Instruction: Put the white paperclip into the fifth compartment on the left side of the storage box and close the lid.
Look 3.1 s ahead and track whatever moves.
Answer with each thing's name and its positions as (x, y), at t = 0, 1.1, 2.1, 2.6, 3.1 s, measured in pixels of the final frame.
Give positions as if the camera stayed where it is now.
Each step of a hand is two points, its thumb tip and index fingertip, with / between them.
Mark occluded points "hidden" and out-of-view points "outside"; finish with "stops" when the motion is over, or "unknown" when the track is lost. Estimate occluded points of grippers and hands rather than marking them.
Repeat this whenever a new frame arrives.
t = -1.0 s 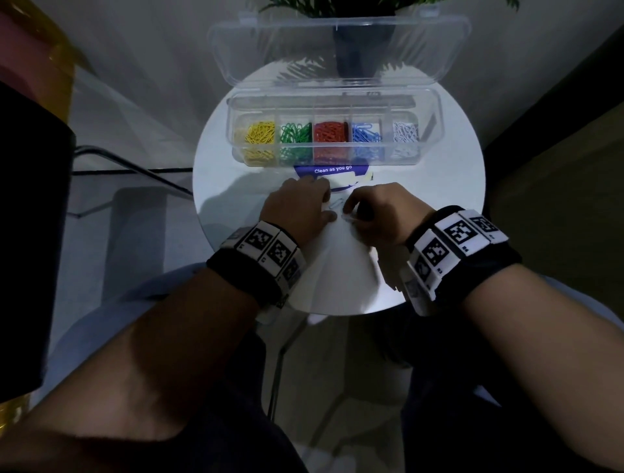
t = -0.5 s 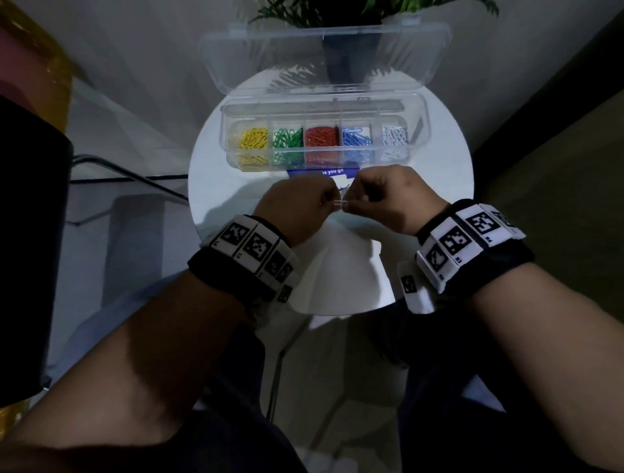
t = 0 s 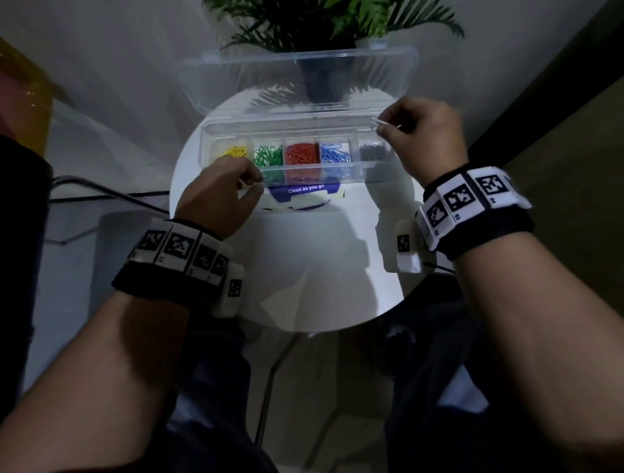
clear plastic storage box with hinged lid: (302, 146) (297, 141) (306, 170) stops
left hand: (261, 185)/(260, 180) (227, 133)/(213, 83) (242, 202)/(247, 164) (242, 199)/(244, 164) (243, 198)/(248, 168)
right hand: (377, 126)/(378, 123) (377, 105)/(373, 84) (381, 196)/(373, 159) (377, 190)/(371, 164) (373, 188)/(371, 163)

